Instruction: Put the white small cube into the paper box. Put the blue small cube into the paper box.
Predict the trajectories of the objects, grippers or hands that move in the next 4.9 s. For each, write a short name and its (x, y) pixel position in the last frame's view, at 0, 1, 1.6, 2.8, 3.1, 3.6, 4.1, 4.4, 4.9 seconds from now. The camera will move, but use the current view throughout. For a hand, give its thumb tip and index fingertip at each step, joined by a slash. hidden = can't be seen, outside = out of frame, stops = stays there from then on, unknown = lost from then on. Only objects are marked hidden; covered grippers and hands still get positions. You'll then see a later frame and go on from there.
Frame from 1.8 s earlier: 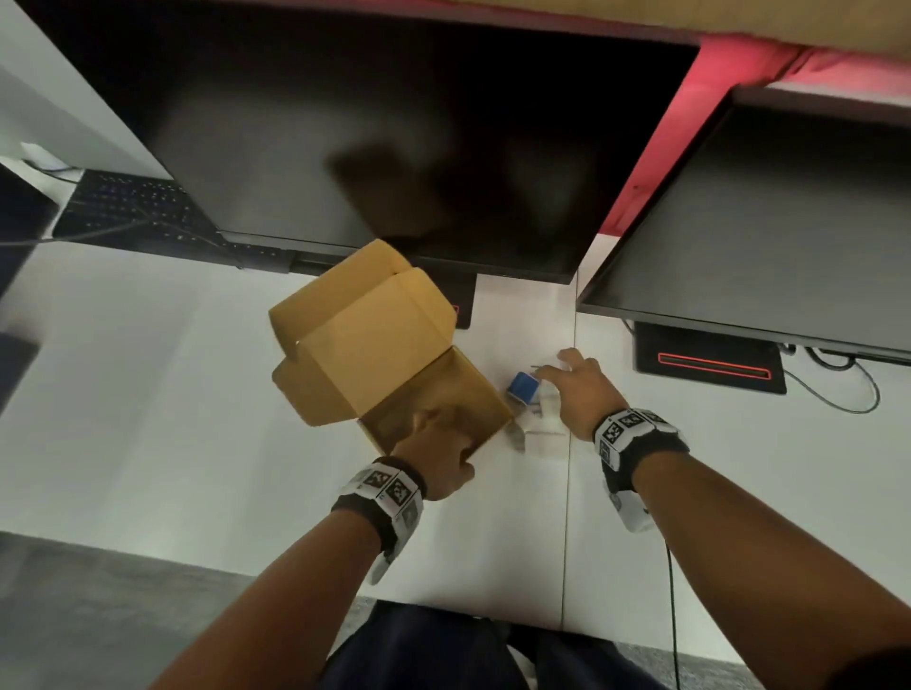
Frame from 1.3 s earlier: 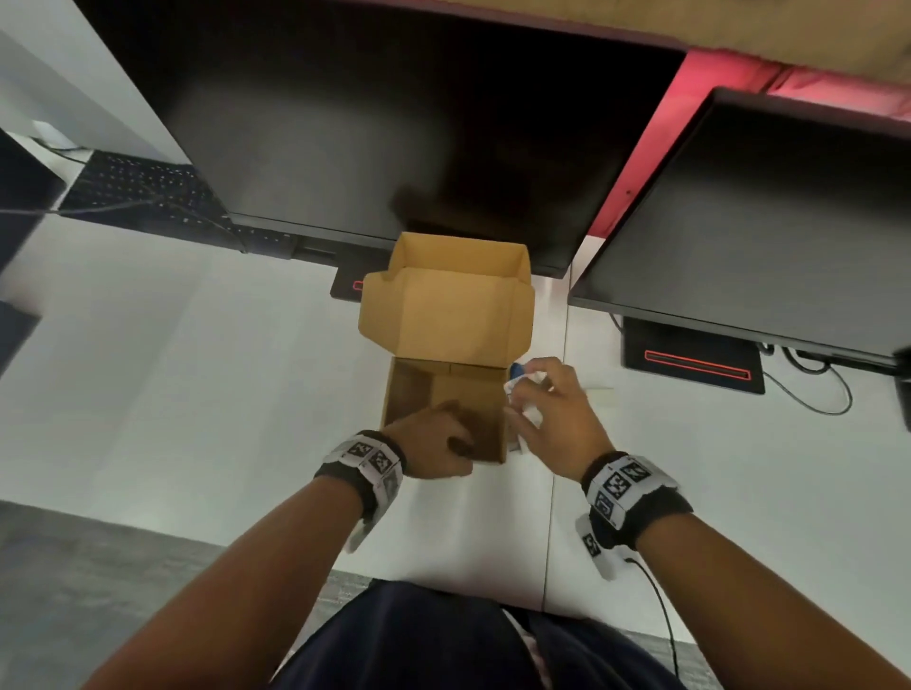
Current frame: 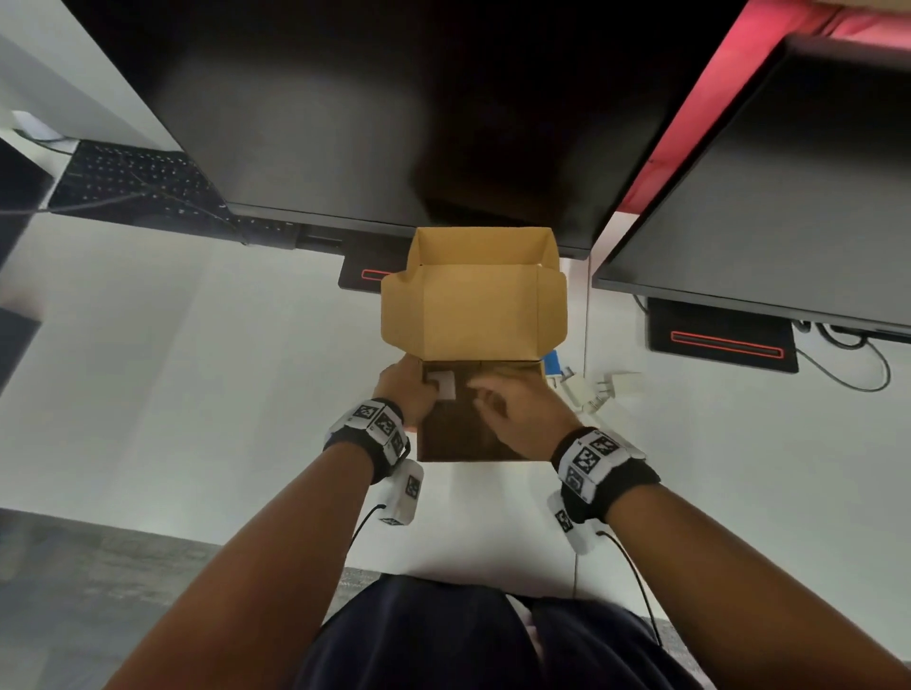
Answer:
white small cube: (623, 383) (628, 383) (489, 390) (466, 379) stops
white small cube: (576, 390) (576, 390) hidden (578, 385) (579, 365) (488, 374) stops
left hand: (429, 385)/(433, 372) (428, 385)/(433, 378) (430, 388)/(440, 382) (461, 376)/(416, 380) (461, 376)/(420, 389) (460, 378)/(413, 365) (457, 374)/(413, 361) (451, 382)/(423, 383) (446, 391)/(412, 369)
right hand: (479, 401)/(468, 385) (624, 392)/(623, 373) (493, 405)/(501, 390) (570, 401)/(579, 376) (572, 374)/(577, 332) (492, 386)/(495, 393) (535, 375)/(536, 381) (617, 414)/(626, 388) (601, 428)/(622, 406)

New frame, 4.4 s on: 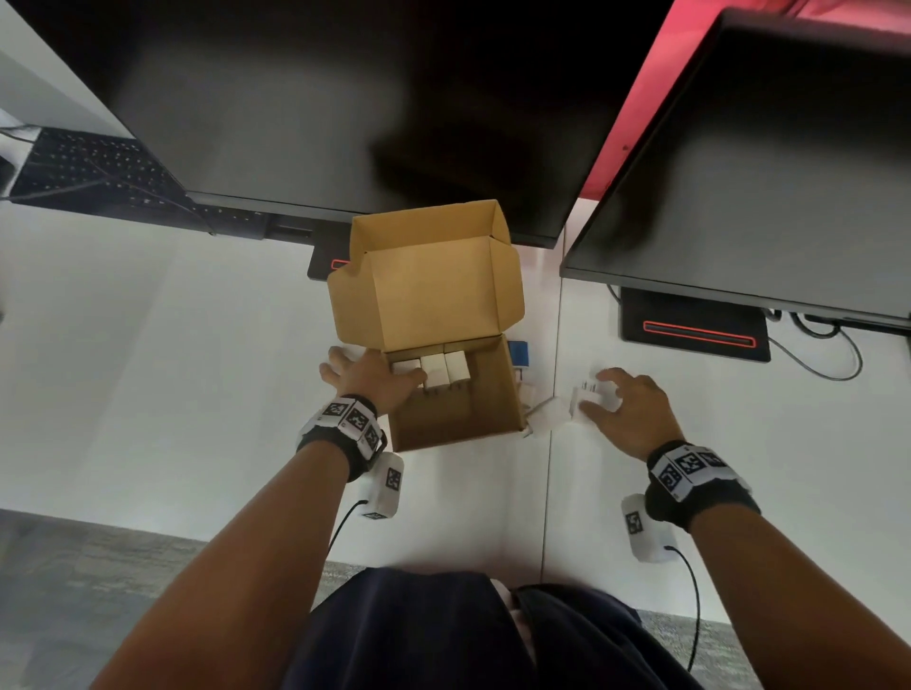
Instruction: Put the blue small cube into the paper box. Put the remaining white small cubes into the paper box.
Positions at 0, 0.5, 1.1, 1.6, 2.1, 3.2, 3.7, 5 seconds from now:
blue small cube: (518, 353) (518, 353) (518, 353) (518, 353) (516, 351) (440, 403) (420, 414) (412, 418)
white small cube: (591, 400) (584, 409) (509, 366) (481, 363) stops
white small cube: (549, 414) (549, 414) (549, 414) (549, 414) (549, 414) (549, 414) (549, 414) (488, 384)
left hand: (420, 373)/(393, 375) (414, 382)/(382, 361) (406, 379)/(373, 354) (403, 379)/(381, 374) (409, 378)/(387, 380) (390, 378)/(380, 377) (397, 380)/(387, 376) (421, 375)/(392, 369)
right hand: (587, 404)/(596, 378) (570, 418)/(591, 396) (504, 373)/(500, 357) (494, 401)/(497, 405) (528, 360)/(519, 351) (439, 425)/(440, 402) (421, 431)/(416, 399) (484, 414)/(487, 346)

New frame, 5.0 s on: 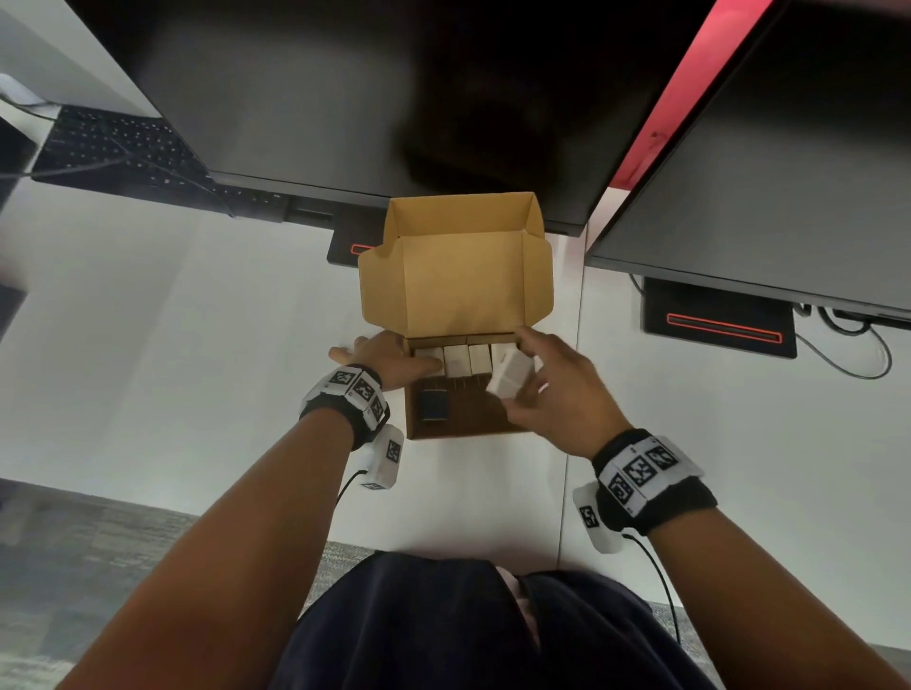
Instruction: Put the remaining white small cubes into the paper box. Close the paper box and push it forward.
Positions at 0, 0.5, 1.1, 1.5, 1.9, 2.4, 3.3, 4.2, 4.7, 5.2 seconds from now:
brown paper box: (464, 327) (466, 328) (467, 327) (465, 326) (465, 325) (464, 326) (464, 325) (477, 387) (472, 383) (476, 393)
white small cube: (510, 373) (471, 391) (459, 403) (465, 403) (465, 403) (465, 403) (465, 403) hidden hidden hidden
white small cube: hidden hidden hidden (555, 378) (562, 372) (508, 400) (504, 399) hidden hidden hidden
left hand: (441, 362)/(411, 355) (441, 360)/(412, 355) (438, 359)/(409, 351) (436, 363)/(409, 359) (434, 366)/(410, 357) (438, 364)/(413, 355) (434, 365)/(412, 364) (401, 314)/(411, 330) (423, 354)/(401, 364) (428, 413)/(409, 408)
right hand: (506, 403)/(511, 334) (468, 400)/(459, 390) (467, 409)/(455, 392) (560, 392)/(560, 357) (554, 384)/(554, 353) (520, 400)/(506, 397) (515, 403)/(504, 393) (584, 305)/(540, 339) (526, 394)/(541, 392) (523, 428)/(532, 435)

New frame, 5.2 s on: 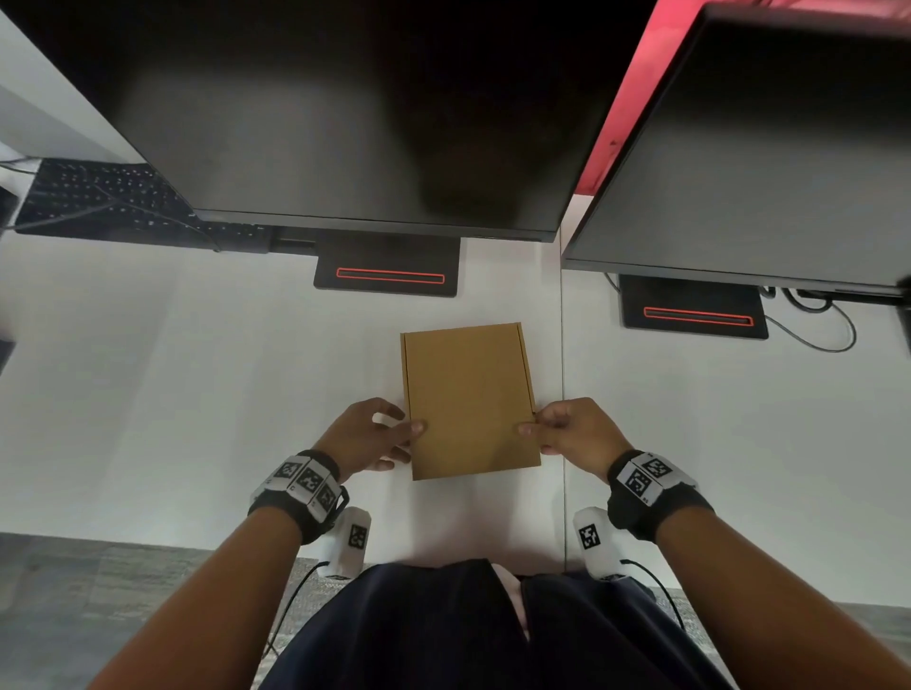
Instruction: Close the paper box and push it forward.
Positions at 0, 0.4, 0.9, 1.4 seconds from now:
brown paper box: (470, 400) (470, 394) (475, 377) (496, 353)
left hand: (425, 424)/(406, 421) (428, 422)/(413, 400) (435, 412)/(437, 344) (457, 402)/(462, 337)
right hand: (518, 429)/(528, 435) (522, 444)/(529, 427) (532, 423)/(534, 404) (542, 403)/(543, 359)

